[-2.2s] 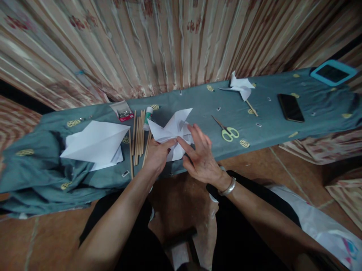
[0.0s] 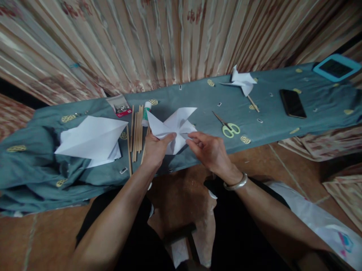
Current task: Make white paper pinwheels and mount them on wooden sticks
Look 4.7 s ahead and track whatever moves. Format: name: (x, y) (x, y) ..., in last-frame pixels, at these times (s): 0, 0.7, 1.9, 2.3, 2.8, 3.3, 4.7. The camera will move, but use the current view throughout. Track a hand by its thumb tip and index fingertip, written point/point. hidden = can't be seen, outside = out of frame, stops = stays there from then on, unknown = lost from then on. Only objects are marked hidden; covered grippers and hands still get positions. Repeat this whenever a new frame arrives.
white paper pinwheel: (177, 132) (179, 133) (179, 132) (179, 132) (179, 132) (171, 131) (32, 126)
left hand: (178, 133)/(172, 130) (179, 135)/(174, 133) (179, 134)/(175, 132) (179, 134)/(174, 132) (179, 134)/(174, 132) (172, 132)/(167, 130) (39, 129)/(18, 125)
right hand: (188, 142)/(187, 138) (185, 143)/(185, 145) (187, 142)/(188, 146) (187, 142)/(187, 147) (186, 142)/(187, 146) (187, 145)/(184, 142) (121, 109)/(122, 111)

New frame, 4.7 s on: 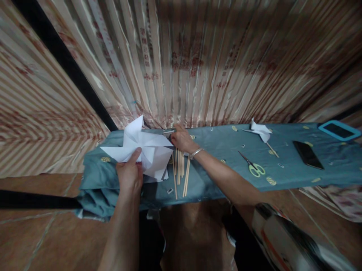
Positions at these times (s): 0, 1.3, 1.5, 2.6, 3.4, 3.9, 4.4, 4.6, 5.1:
white paper pinwheel: (140, 147) (140, 146) (139, 146) (187, 148) (207, 151) (208, 153) (215, 157) (221, 161) (225, 163)
small metal thumbtack: hidden hidden hidden (220, 163) (224, 167) (224, 167) (235, 171) (231, 167) (229, 165)
left hand: (142, 149)/(134, 145) (143, 149)/(135, 146) (141, 149)/(134, 145) (190, 150)/(183, 146) (208, 152)/(203, 150) (210, 154)/(204, 152) (216, 159)/(211, 157) (221, 162)/(218, 162) (227, 164)/(222, 163)
right hand: (173, 139)/(172, 140) (170, 139)/(171, 139) (171, 138)/(170, 139) (224, 167)/(220, 168) (225, 168)/(221, 169) (233, 173)/(224, 172) (238, 171)/(235, 170) (233, 170)/(230, 169) (231, 168)/(230, 168)

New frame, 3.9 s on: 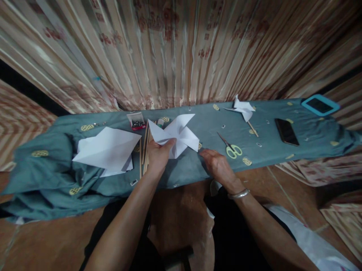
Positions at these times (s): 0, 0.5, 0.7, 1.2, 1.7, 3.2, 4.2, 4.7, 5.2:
white paper pinwheel: (176, 138) (185, 143) (190, 147) (194, 149) stops
left hand: (176, 139)/(172, 137) (185, 144)/(181, 143) (190, 148)/(188, 148) (196, 150)/(191, 149) stops
right hand: (206, 158)/(198, 158) (205, 158)/(203, 157) (201, 156)/(197, 156) (199, 154)/(198, 154) stops

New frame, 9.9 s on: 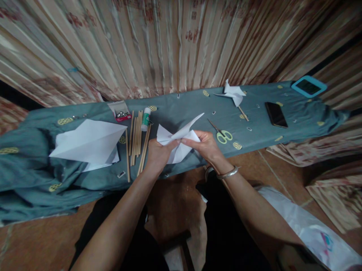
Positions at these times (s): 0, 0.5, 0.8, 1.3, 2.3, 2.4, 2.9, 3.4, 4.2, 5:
white paper pinwheel: (180, 139) (180, 140) (179, 141) (176, 142) (176, 143) (176, 143) (184, 139) (187, 145) (181, 156) (195, 160)
wooden stick: (146, 149) (146, 149) (146, 149) (146, 149) (146, 149) (146, 149) (146, 150) (146, 150) (156, 147) (171, 154)
left hand: (181, 140)/(176, 139) (182, 141)/(176, 138) (181, 141)/(176, 139) (178, 142)/(173, 140) (177, 142)/(173, 141) (176, 143)/(173, 140) (156, 137)/(156, 136) (147, 146)/(149, 141) (154, 150)/(157, 143) (171, 160)/(173, 160)
right hand: (181, 141)/(182, 139) (181, 142)/(182, 141) (181, 142)/(181, 141) (178, 144)/(178, 143) (178, 144)/(179, 143) (177, 144)/(178, 143) (186, 141)/(188, 140) (190, 146)/(190, 143) (185, 157)/(185, 158) (203, 158)/(192, 151)

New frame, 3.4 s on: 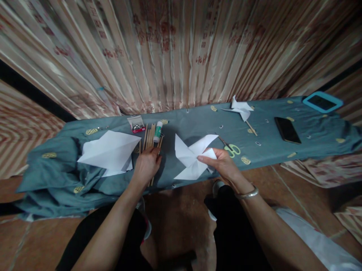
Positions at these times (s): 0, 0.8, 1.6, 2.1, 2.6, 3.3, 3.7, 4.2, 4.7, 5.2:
white paper pinwheel: (196, 157) (190, 167) (203, 173) (205, 173) (202, 171) (195, 164) (204, 163) (205, 160) (192, 163) (190, 165)
wooden stick: (157, 160) (166, 158) (181, 165) (183, 168) (183, 168) (179, 167) (184, 171) (170, 163) (180, 156) (181, 158)
left hand: (158, 156)/(160, 151) (165, 160)/(168, 154) (181, 171)/(182, 171) (184, 174)/(185, 174) (184, 173)/(184, 173) (178, 176)/(177, 183) (180, 175)/(186, 177) (175, 165)/(174, 161) (187, 170)/(184, 161) (187, 167)/(183, 161)
right hand: (198, 158)/(199, 156) (194, 169)/(194, 170) (211, 172)/(201, 164) (213, 170)/(204, 162) (212, 170)/(204, 164) (206, 160)/(201, 163) (203, 160)/(200, 161) (208, 159)/(201, 157) (198, 164)/(198, 167) (195, 170)/(194, 167)

